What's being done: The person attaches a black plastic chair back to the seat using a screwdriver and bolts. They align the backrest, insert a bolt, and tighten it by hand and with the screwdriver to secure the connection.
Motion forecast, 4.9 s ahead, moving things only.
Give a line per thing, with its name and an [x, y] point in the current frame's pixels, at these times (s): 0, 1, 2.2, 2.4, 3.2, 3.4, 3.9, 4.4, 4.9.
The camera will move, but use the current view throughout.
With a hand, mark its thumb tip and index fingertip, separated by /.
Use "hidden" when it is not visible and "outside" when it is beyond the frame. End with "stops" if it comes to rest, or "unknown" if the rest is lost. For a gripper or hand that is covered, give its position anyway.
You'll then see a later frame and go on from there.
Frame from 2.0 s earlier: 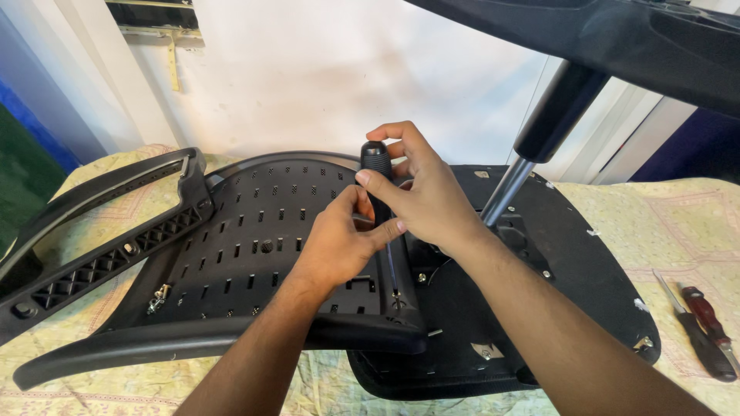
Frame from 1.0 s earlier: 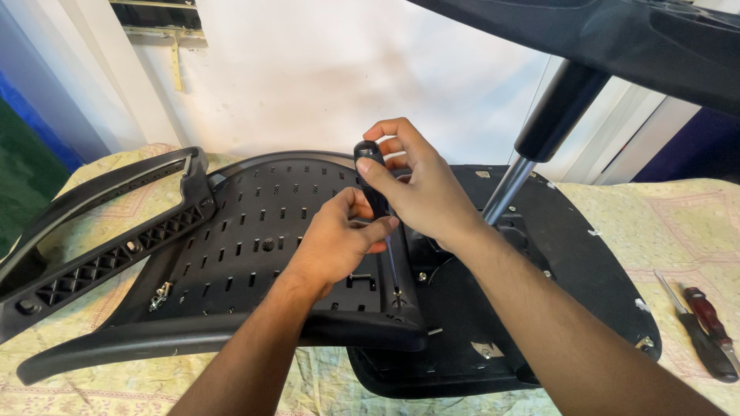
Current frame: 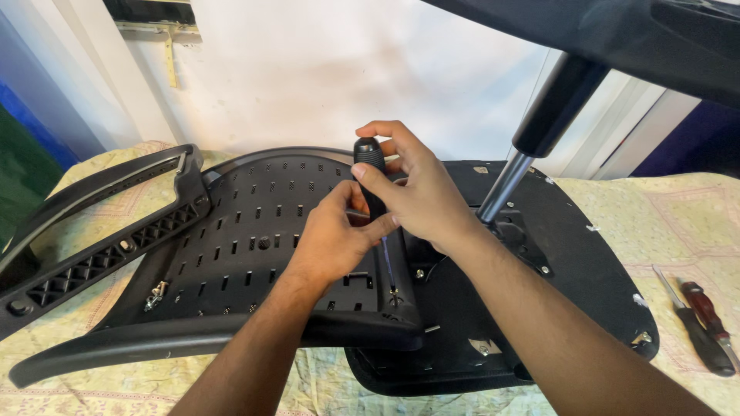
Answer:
left hand: [396, 221]/[363, 219] [387, 216]/[383, 206] [392, 219]/[372, 218] [390, 219]/[383, 214] [392, 214]/[387, 205] [389, 218]/[373, 209] [392, 216]/[388, 202] [390, 219]/[387, 214] [388, 219]/[379, 210]
right hand: [355, 170]/[356, 135] [365, 162]/[358, 135] [352, 174]/[361, 138] [362, 165]/[362, 139] [354, 169]/[361, 138] [348, 173]/[360, 140] [355, 166]/[358, 133] [356, 166]/[355, 140] [353, 154]/[355, 130]

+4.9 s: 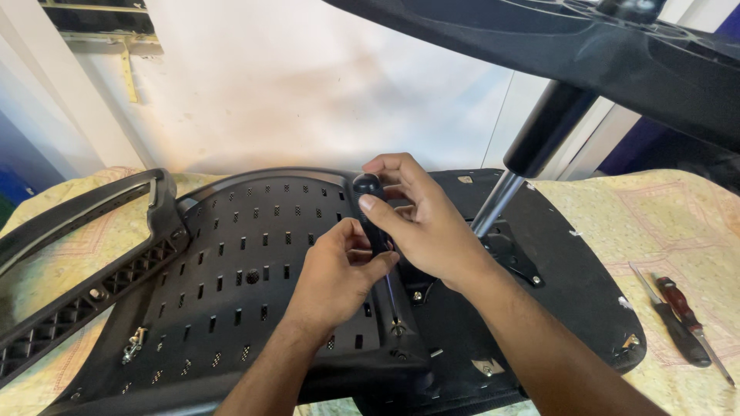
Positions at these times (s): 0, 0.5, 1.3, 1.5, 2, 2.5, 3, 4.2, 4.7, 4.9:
left hand: [394, 257]/[382, 246] [395, 260]/[379, 236] [396, 259]/[389, 248] [399, 257]/[389, 239] [396, 259]/[390, 248] [395, 257]/[386, 248] [394, 255]/[382, 244] [397, 257]/[379, 240] [396, 256]/[383, 229] [395, 257]/[378, 244]
right hand: [357, 199]/[357, 172] [350, 216]/[358, 183] [364, 210]/[353, 179] [355, 213]/[353, 181] [359, 211]/[355, 178] [358, 209]/[354, 169] [352, 212]/[357, 177] stops

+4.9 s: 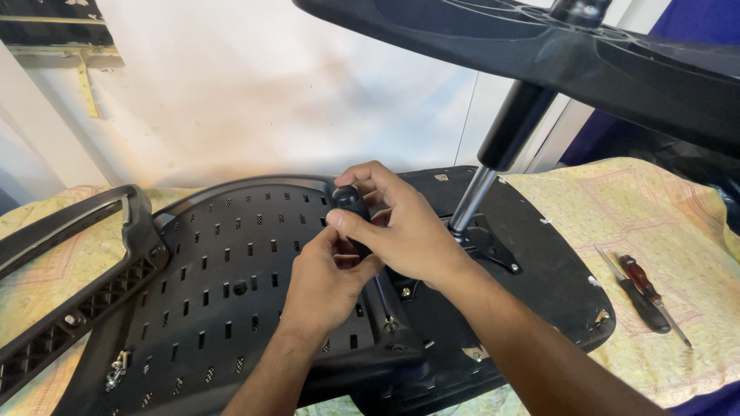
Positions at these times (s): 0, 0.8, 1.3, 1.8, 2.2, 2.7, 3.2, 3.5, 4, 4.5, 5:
left hand: [383, 257]/[365, 246] [383, 260]/[371, 253] [386, 259]/[372, 250] [390, 259]/[370, 241] [390, 259]/[387, 250] [389, 258]/[380, 253] [394, 256]/[375, 249] [385, 258]/[386, 244] [389, 257]/[381, 246] [395, 256]/[372, 247] [389, 258]/[368, 239]
right hand: [335, 219]/[338, 186] [351, 205]/[341, 178] [342, 212]/[344, 186] [343, 219]/[343, 190] [355, 208]/[345, 186] [362, 199]/[350, 176] [351, 215]/[358, 186] [359, 207]/[355, 182] [359, 201]/[354, 170] [350, 208]/[361, 183] [353, 213]/[356, 184]

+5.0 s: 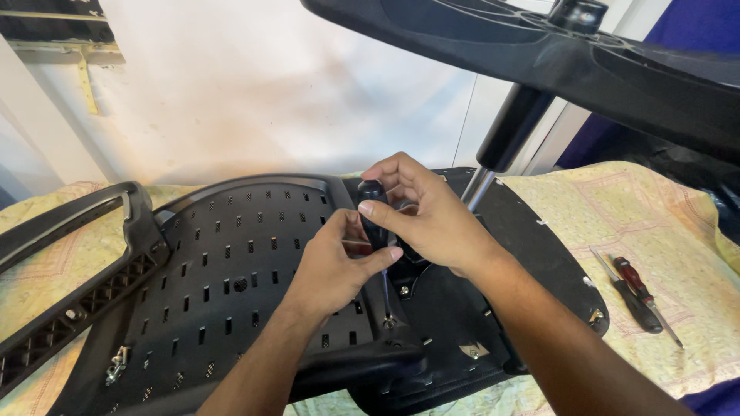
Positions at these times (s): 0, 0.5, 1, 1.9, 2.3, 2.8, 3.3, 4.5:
black-handled screwdriver: [378, 240] [384, 242] [381, 243] [381, 244] [388, 243] [387, 243] [391, 248] [383, 245]
left hand: [395, 254]/[374, 237] [396, 259]/[374, 255] [396, 254]/[383, 250] [399, 260]/[381, 247] [399, 259]/[392, 248] [402, 261]/[379, 249] [409, 267]/[380, 261] [407, 260]/[388, 232]
right hand: [361, 210]/[364, 182] [371, 205]/[369, 187] [367, 207]/[371, 175] [361, 212]/[371, 186] [383, 209]/[377, 175] [375, 203]/[381, 182] [378, 218]/[390, 198] [369, 217]/[374, 187]

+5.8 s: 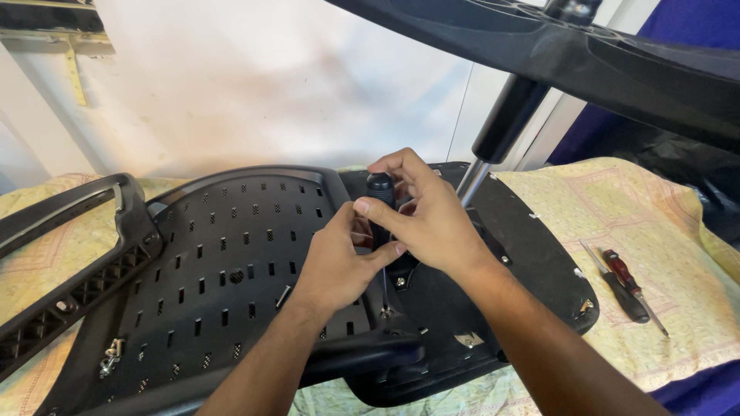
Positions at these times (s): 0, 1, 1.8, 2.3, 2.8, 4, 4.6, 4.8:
left hand: [403, 248]/[377, 224] [391, 245]/[374, 236] [389, 245]/[384, 236] [395, 247]/[373, 230] [395, 249]/[370, 233] [393, 250]/[378, 232] [392, 249]/[383, 239] [398, 253]/[373, 238]
right hand: [361, 204]/[374, 176] [369, 190]/[370, 171] [367, 188]/[358, 172] [359, 201]/[370, 184] [359, 199]/[361, 185] [363, 196]/[368, 181] [368, 199]/[365, 178] [360, 204]/[373, 183]

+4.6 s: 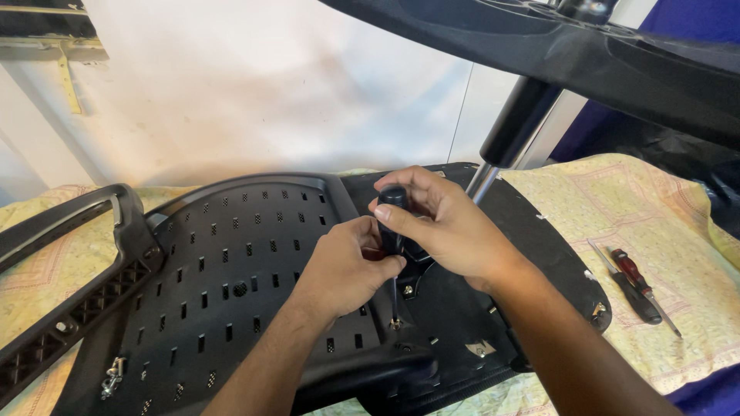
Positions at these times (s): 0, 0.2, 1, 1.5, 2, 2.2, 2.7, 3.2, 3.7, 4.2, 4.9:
left hand: [405, 261]/[395, 249] [411, 265]/[384, 249] [414, 265]/[391, 254] [420, 270]/[390, 253] [403, 267]/[400, 254] [403, 265]/[402, 250] [407, 264]/[392, 249] [419, 264]/[386, 257] [426, 257]/[389, 237] [407, 256]/[395, 245] [407, 262]/[391, 253]
right hand: [381, 212]/[376, 188] [372, 216]/[383, 193] [383, 214]/[390, 185] [376, 219]/[393, 199] [390, 218]/[380, 187] [388, 218]/[382, 187] [397, 213]/[390, 186] [389, 222]/[395, 191] [389, 214]/[386, 192] [398, 213]/[382, 190] [398, 220]/[381, 186]

